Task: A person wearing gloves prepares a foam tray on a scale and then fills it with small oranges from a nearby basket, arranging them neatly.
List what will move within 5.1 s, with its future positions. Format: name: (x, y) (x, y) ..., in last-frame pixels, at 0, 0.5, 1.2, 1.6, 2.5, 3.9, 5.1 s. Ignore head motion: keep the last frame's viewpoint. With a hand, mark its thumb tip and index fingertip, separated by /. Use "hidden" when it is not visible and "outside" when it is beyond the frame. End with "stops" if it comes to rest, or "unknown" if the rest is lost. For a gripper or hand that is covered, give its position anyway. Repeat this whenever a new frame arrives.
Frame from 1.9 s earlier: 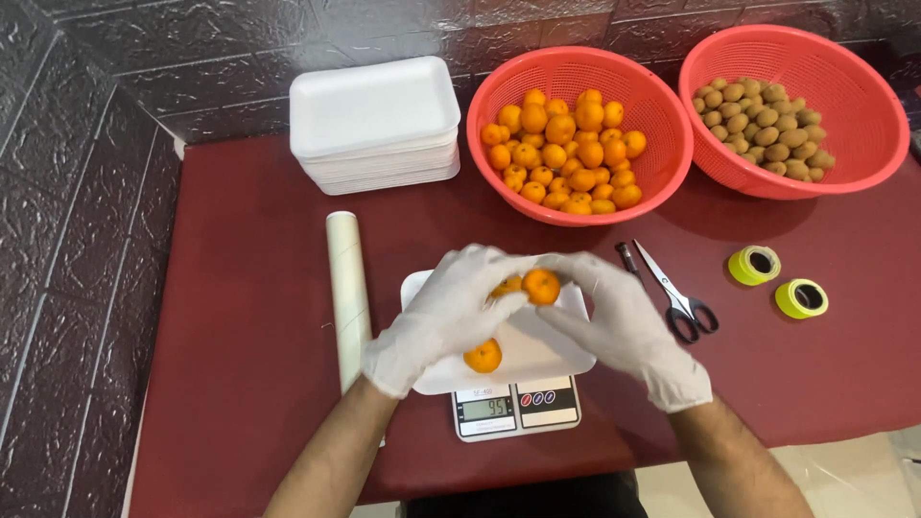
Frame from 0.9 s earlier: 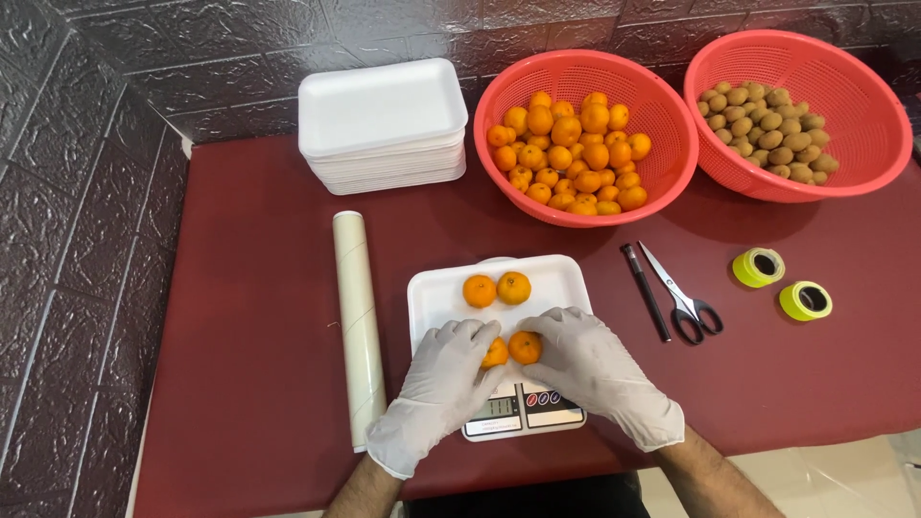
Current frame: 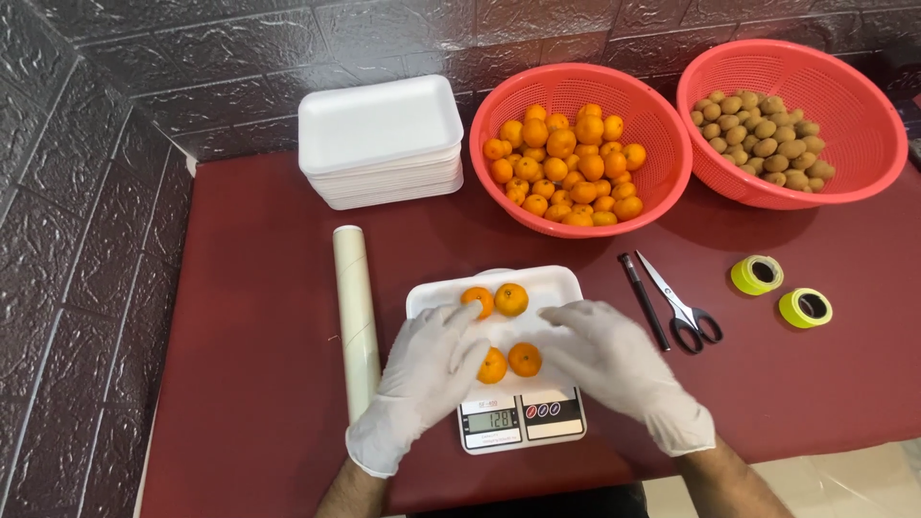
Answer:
small orange: hidden hidden (570, 143) (568, 251) (548, 296) stops
left hand: (482, 344)/(481, 305) (514, 200)/(520, 188) (548, 155)/(552, 134) (560, 264)/(566, 233) (522, 319)/(530, 282) (539, 149)/(539, 137) (575, 123)/(574, 127)
right hand: (547, 351)/(543, 318) (595, 167)/(601, 149) (557, 156)/(579, 134) (564, 278)/(564, 222) (550, 323)/(547, 277) (590, 142)/(588, 119) (591, 136)/(580, 114)

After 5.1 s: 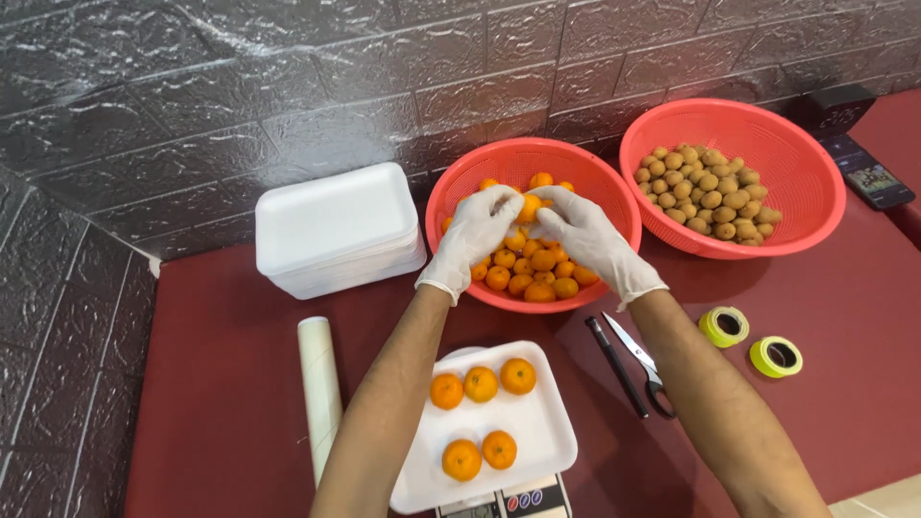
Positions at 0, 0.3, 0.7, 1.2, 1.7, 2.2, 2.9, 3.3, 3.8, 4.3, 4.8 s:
small orange: (527, 209) (527, 264) (476, 362) (425, 462) (423, 465) stops
small orange: hidden hidden hidden hidden hidden hidden hidden hidden (490, 205) (498, 194) (478, 261)
left hand: (522, 201)/(523, 201) (525, 238)/(520, 266) (483, 386)/(482, 330) (419, 487)/(427, 434) (422, 489)/(422, 453) (431, 491)/(428, 444) (434, 489)/(426, 440) (438, 397)/(438, 368) (471, 229)/(475, 222) (482, 204)/(491, 174) (477, 261)/(472, 236)
right hand: (537, 214)/(525, 193) (526, 294)/(524, 236) (477, 390)/(477, 334) (448, 490)/(437, 439) (455, 484)/(446, 455) (460, 481)/(445, 438) (459, 483)/(446, 444) (511, 353)/(505, 333) (505, 220)/(495, 199) (504, 216)/(500, 180) (472, 290)/(472, 239)

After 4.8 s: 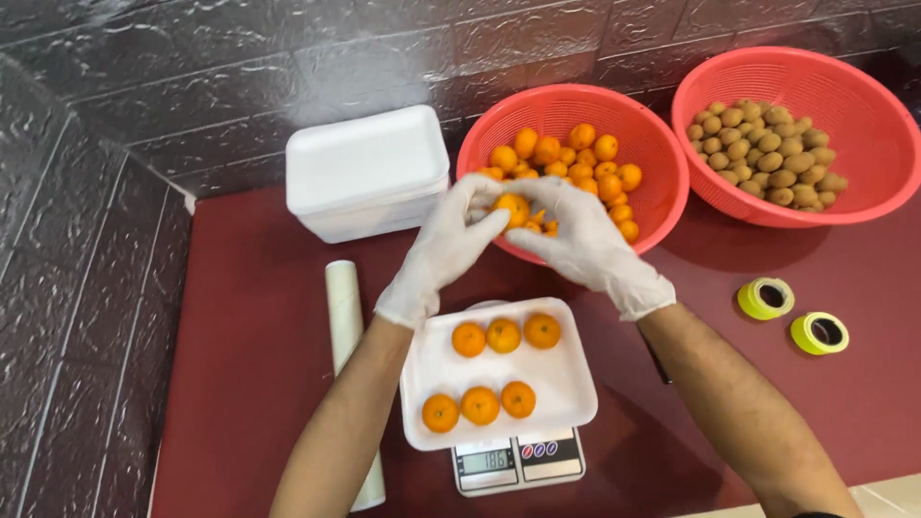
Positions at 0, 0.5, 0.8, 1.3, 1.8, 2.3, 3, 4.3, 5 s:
small orange: (511, 210) (429, 335) (433, 342) stops
larger orange: hidden hidden hidden hidden hidden hidden hidden (565, 161) (576, 282)
left hand: (510, 210)/(507, 184) (428, 352)/(426, 318) (426, 358)/(428, 328) (423, 361)/(421, 327) (418, 353)/(416, 319) (470, 264)/(478, 258) (508, 149)/(514, 138) (556, 155)/(563, 128) (568, 301)/(579, 249)
right hand: (503, 239)/(508, 186) (432, 363)/(434, 328) (442, 366)/(448, 339) (437, 370)/(440, 335) (446, 352)/(438, 312) (553, 220)/(548, 201) (524, 148)/(515, 128) (580, 172)/(578, 130) (574, 310)/(580, 255)

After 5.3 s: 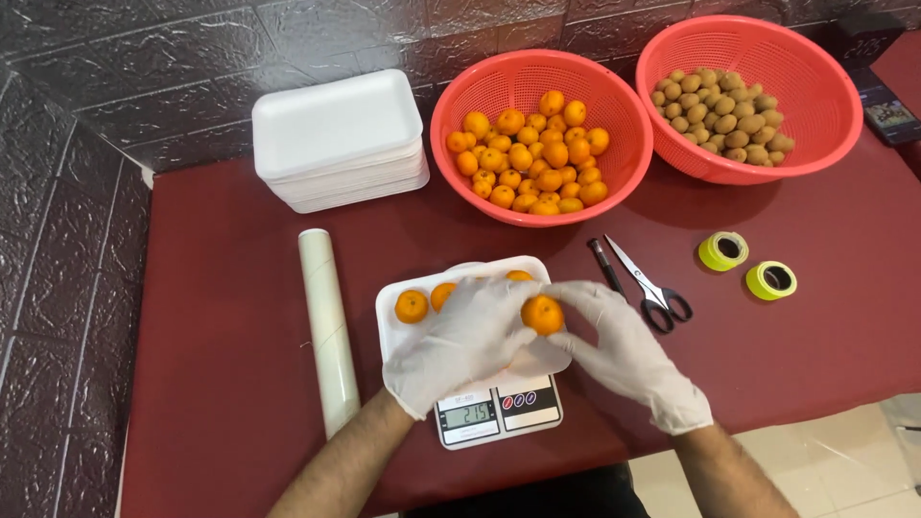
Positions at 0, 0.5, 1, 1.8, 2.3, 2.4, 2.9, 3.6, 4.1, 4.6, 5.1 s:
larger orange: (543, 315) (536, 341) stops
tiny orange: hidden hidden hidden hidden hidden hidden hidden (511, 165) (521, 237) (508, 316) (508, 319)
left hand: (531, 336)/(538, 292) (521, 363)/(525, 318) (438, 359)/(440, 328) (426, 391)/(429, 346) (441, 330)/(446, 305) (455, 291)/(465, 284) (490, 175)/(488, 181) (495, 166)/(495, 169) (518, 243)/(518, 225) (494, 327)/(480, 320) (482, 319)/(474, 315)
right hand: (544, 340)/(540, 292) (538, 367)/(531, 318) (547, 367)/(539, 321) (542, 362)/(534, 324) (581, 288)/(574, 263) (595, 231)/(592, 214) (519, 177)/(516, 171) (516, 176)/(517, 156) (526, 257)/(516, 220) (513, 333)/(507, 310) (512, 339)/(515, 317)

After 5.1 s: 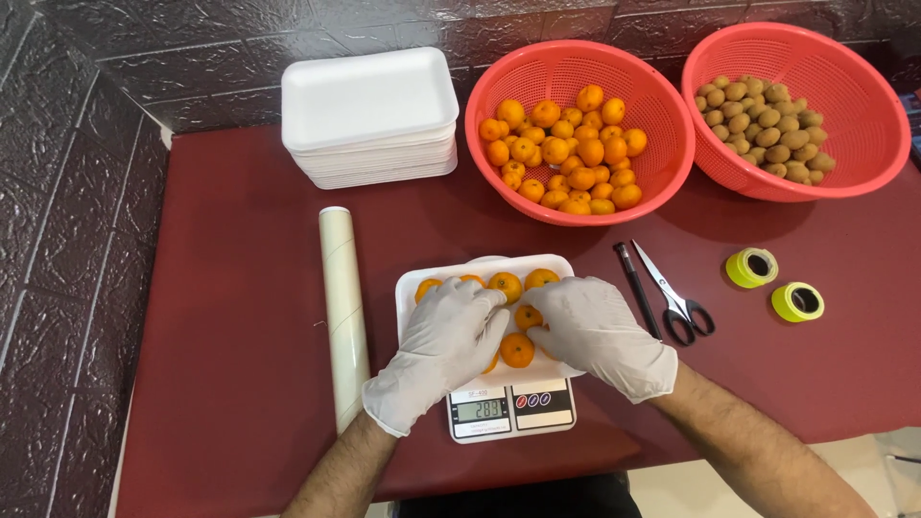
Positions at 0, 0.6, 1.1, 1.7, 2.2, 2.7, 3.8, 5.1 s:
tiny yellowish orange: hidden hidden hidden (544, 117) (545, 130) (525, 225) (495, 320) (493, 323)
left hand: (506, 315)/(497, 310) (511, 199)/(511, 195) (506, 162)/(509, 138) (544, 124)/(560, 94) (535, 122)/(543, 116) (516, 209)/(533, 226) (480, 325)/(471, 337) (471, 319)/(469, 320)
right hand: (532, 337)/(535, 315) (587, 167)/(585, 151) (528, 162)/(521, 140) (557, 112)/(542, 104) (546, 153)/(549, 104) (523, 257)/(526, 207) (501, 336)/(496, 316) (521, 309)/(515, 299)

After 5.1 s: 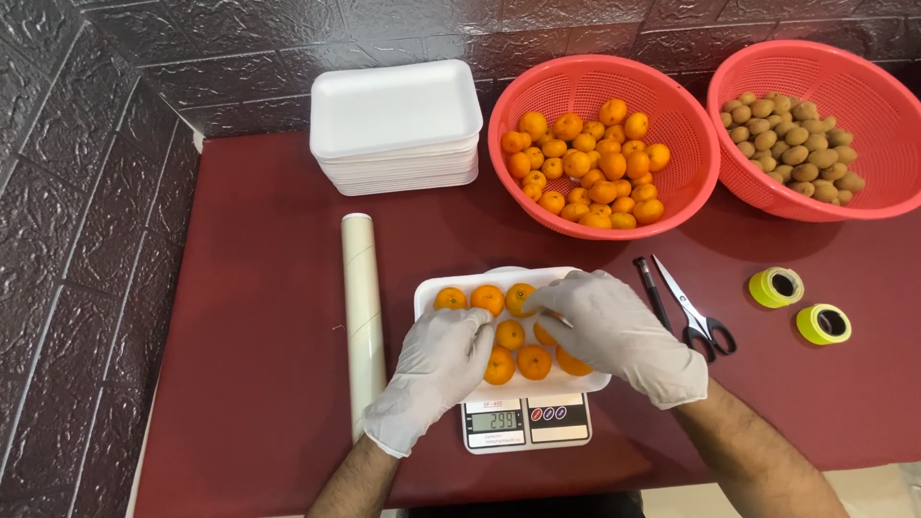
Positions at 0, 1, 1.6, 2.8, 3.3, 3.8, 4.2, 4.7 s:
tiny orange: hidden hidden hidden (560, 150) (531, 223) (475, 332) (469, 335) (467, 335)
left hand: (487, 330)/(486, 331) (490, 329)/(498, 325) (515, 209)/(516, 210) (545, 145)/(553, 139) (521, 223)/(535, 192) (462, 334)/(461, 307) (451, 342)/(451, 324) (439, 337)/(441, 326)
right hand: (538, 322)/(532, 312) (529, 335)/(519, 328) (596, 174)/(593, 159) (563, 163)/(566, 139) (532, 242)/(524, 202) (480, 347)/(473, 320) (477, 349)/(474, 313) (491, 341)/(483, 314)

